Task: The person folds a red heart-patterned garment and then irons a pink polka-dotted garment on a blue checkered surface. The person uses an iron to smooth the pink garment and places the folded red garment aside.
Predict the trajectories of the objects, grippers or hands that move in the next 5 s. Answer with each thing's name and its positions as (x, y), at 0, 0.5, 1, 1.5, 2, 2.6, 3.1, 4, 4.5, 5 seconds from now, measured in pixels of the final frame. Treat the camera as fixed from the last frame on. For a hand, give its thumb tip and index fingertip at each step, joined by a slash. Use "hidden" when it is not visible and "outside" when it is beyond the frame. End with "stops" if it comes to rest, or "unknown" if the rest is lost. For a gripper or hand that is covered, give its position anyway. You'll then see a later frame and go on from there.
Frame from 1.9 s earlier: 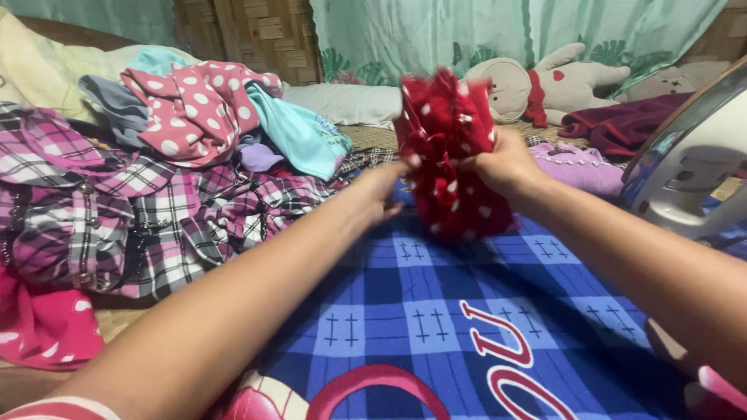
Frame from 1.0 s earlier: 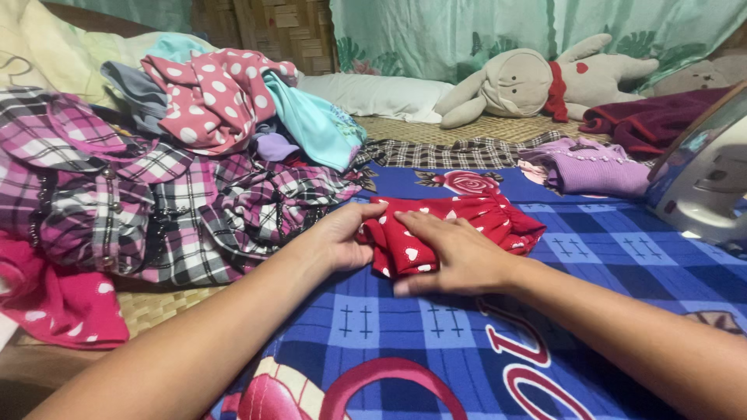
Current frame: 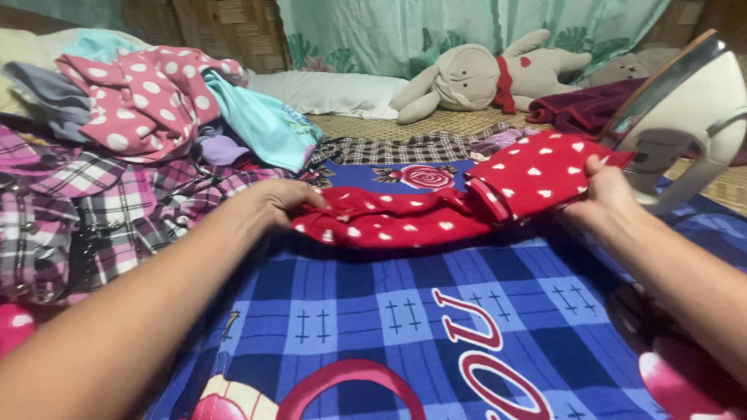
red heart-patterned garment: (455, 212) (449, 224) (458, 215) (434, 216) (477, 214) (459, 215) (443, 220) (422, 222) (429, 218) (426, 216)
left hand: (328, 211)/(339, 206) (432, 202)/(433, 188) (471, 250)/(472, 219) (472, 253)/(474, 223) (462, 210)/(457, 209) (402, 161)/(413, 183) (373, 193)/(386, 190) (444, 240)/(430, 208) (471, 233)/(446, 196) (436, 147)/(462, 175)
right hand: (593, 156)/(565, 152) (561, 215)/(611, 170) (504, 230)/(494, 195) (506, 203)/(499, 207) (529, 156)/(525, 164) (412, 226)/(396, 191) (396, 201)/(395, 185) (479, 197)/(484, 190) (516, 175)/(504, 185) (446, 194)/(443, 181)

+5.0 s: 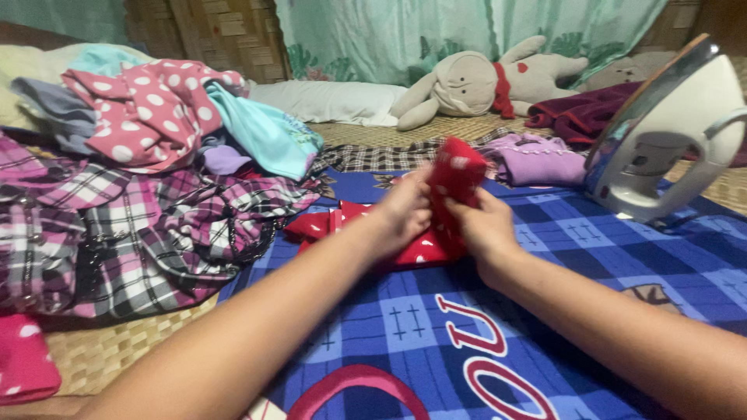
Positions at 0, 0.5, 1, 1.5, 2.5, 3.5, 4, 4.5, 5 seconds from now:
red heart-patterned garment: (426, 222) (340, 230) (346, 228) (361, 236) (354, 228) (436, 182) (508, 133) (531, 128) (532, 130)
left hand: (434, 154)/(461, 181) (317, 212)/(334, 216) (341, 212)/(340, 212) (328, 224)/(331, 228) (340, 210)/(365, 210) (409, 172)/(424, 170) (446, 147)/(440, 141) (452, 162)/(456, 158) (452, 168)/(460, 169)
right hand: (446, 199)/(443, 186) (330, 270)/(325, 224) (349, 253)/(337, 229) (393, 199)/(384, 207) (368, 287)/(348, 238) (448, 175)/(435, 177) (509, 133)/(507, 129) (538, 124)/(533, 125) (535, 122)/(533, 121)

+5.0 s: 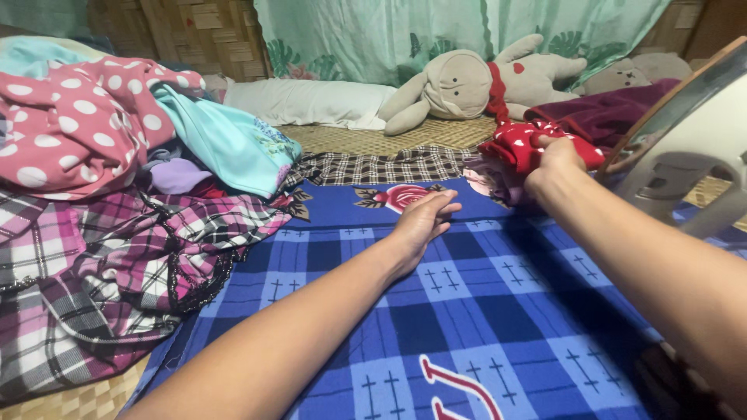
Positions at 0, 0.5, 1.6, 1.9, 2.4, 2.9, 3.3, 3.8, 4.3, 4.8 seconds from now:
white clothes iron: (691, 140) (691, 140) (739, 161) outside outside (733, 307) stops
light turquoise floral garment: (229, 142) (229, 142) (229, 142) (229, 142) (229, 142) (229, 142) (229, 142) (225, 143) (227, 137) (287, 189)
left hand: (447, 194)/(456, 193) (491, 204)/(493, 202) (582, 264)/(572, 255) (580, 263)/(572, 256) (577, 261)/(567, 255) (515, 266)/(514, 257) (324, 232)/(316, 222) (253, 178)/(234, 175) (251, 155)/(250, 159) (348, 219)/(340, 219)
right hand: (541, 137)/(539, 135) (557, 202)/(564, 193) (718, 199)/(742, 195) outside outside (554, 259)/(568, 239) (420, 260)/(427, 242) (374, 257)/(376, 253) (391, 244)/(388, 248) (360, 227)/(365, 212)

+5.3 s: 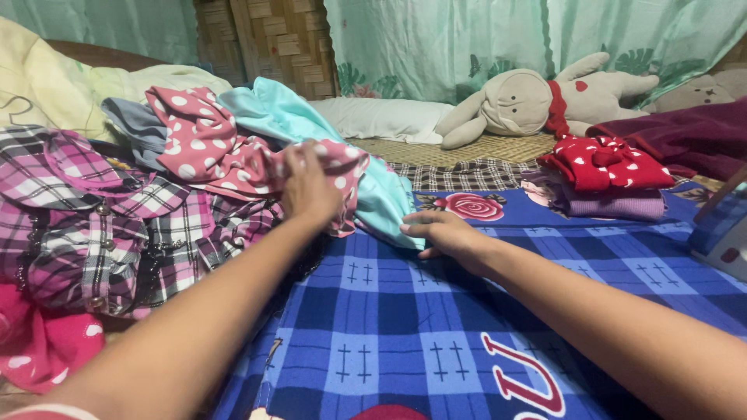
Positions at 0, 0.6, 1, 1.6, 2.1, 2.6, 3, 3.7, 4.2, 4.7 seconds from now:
pink polka-dotted garment: (251, 161) (256, 166) (272, 192) (305, 221) (347, 254) (412, 298) (444, 283) (515, 235) (515, 235) (471, 248)
light turquoise floral garment: (338, 157) (333, 157) (357, 164) (357, 164) (357, 164) (357, 164) (357, 164) (377, 155) (364, 159) (293, 139)
left hand: (328, 188)/(311, 149) (359, 190)/(354, 188) (402, 203)/(396, 201) (261, 174)/(223, 164) (415, 241)/(421, 242) (384, 250)/(392, 209) (419, 192)/(419, 190) (411, 201)/(412, 176) (379, 185)/(392, 177) (246, 138)/(243, 136)
right hand: (405, 229)/(402, 225) (394, 232)/(404, 195) (384, 216)/(380, 211) (384, 230)/(389, 255) (402, 181)/(392, 200) (459, 194)/(444, 196) (491, 217)/(478, 205) (504, 204)/(496, 182) (509, 205)/(499, 182) (440, 202)/(431, 166)

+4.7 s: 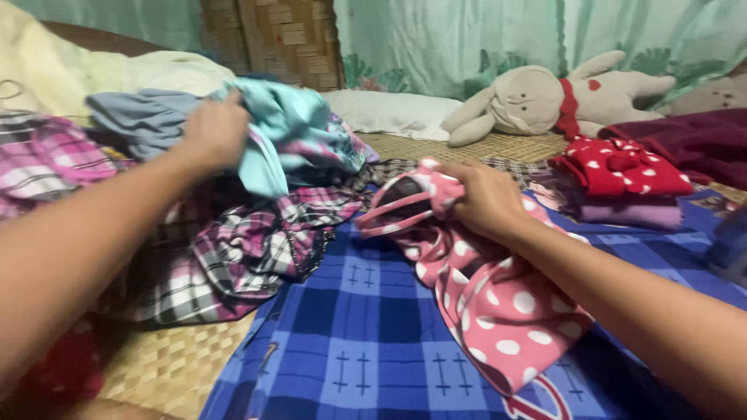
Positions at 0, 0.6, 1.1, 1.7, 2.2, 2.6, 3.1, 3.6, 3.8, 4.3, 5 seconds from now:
pink polka-dotted garment: (484, 274) (457, 290) (458, 276) (464, 269) (460, 262) (469, 265) (473, 274) (459, 266) (462, 267) (460, 279) (451, 249)
light turquoise floral garment: (286, 134) (222, 137) (206, 140) stops
left hand: (236, 132)/(233, 129) (184, 187)/(174, 140) (329, 227)/(328, 180) (373, 162)/(375, 169) (378, 152)/(391, 163) (416, 212)/(424, 192) (430, 228)/(428, 232) (399, 188)/(403, 188) (370, 217)/(369, 215) (457, 176)/(450, 215) (402, 118)/(446, 126)
right hand: (445, 207)/(436, 168) (397, 238)/(382, 194) (421, 217)/(400, 185) (431, 172)/(419, 167) (462, 143)/(455, 121) (505, 138)/(476, 133) (465, 179)/(462, 202) (521, 179)/(507, 189) (546, 170)/(528, 179) (495, 152)/(460, 174) (468, 224)/(453, 226)

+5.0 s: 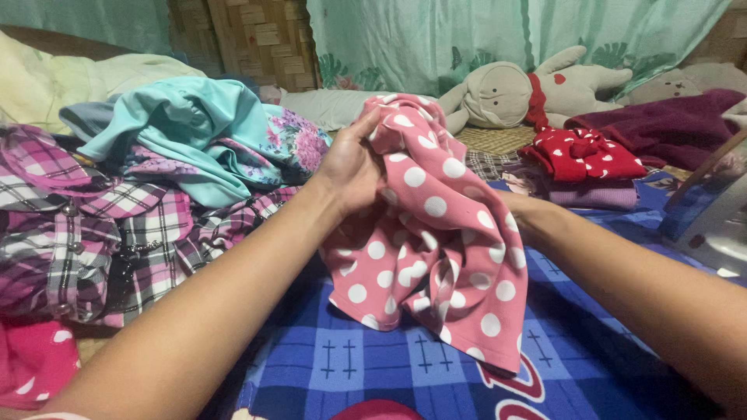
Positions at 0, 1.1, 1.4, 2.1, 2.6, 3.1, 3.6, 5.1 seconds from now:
pink polka-dotted garment: (430, 228) (391, 194) (389, 207) (363, 195) (366, 242) (373, 253) (392, 246) (398, 237)
left hand: (378, 106)/(419, 113) (335, 155)/(304, 136) (372, 172)/(369, 196) (292, 167)/(305, 177) (274, 190)/(282, 179) (346, 179)/(323, 181) (371, 128)/(398, 138) (315, 157)/(313, 151)
right hand: (445, 205)/(432, 209) (467, 148)/(462, 134) (441, 234)/(439, 216) (480, 192)/(479, 199) (510, 204)/(498, 196) (482, 257)/(476, 258) (436, 174)/(426, 120) (493, 122)/(493, 104)

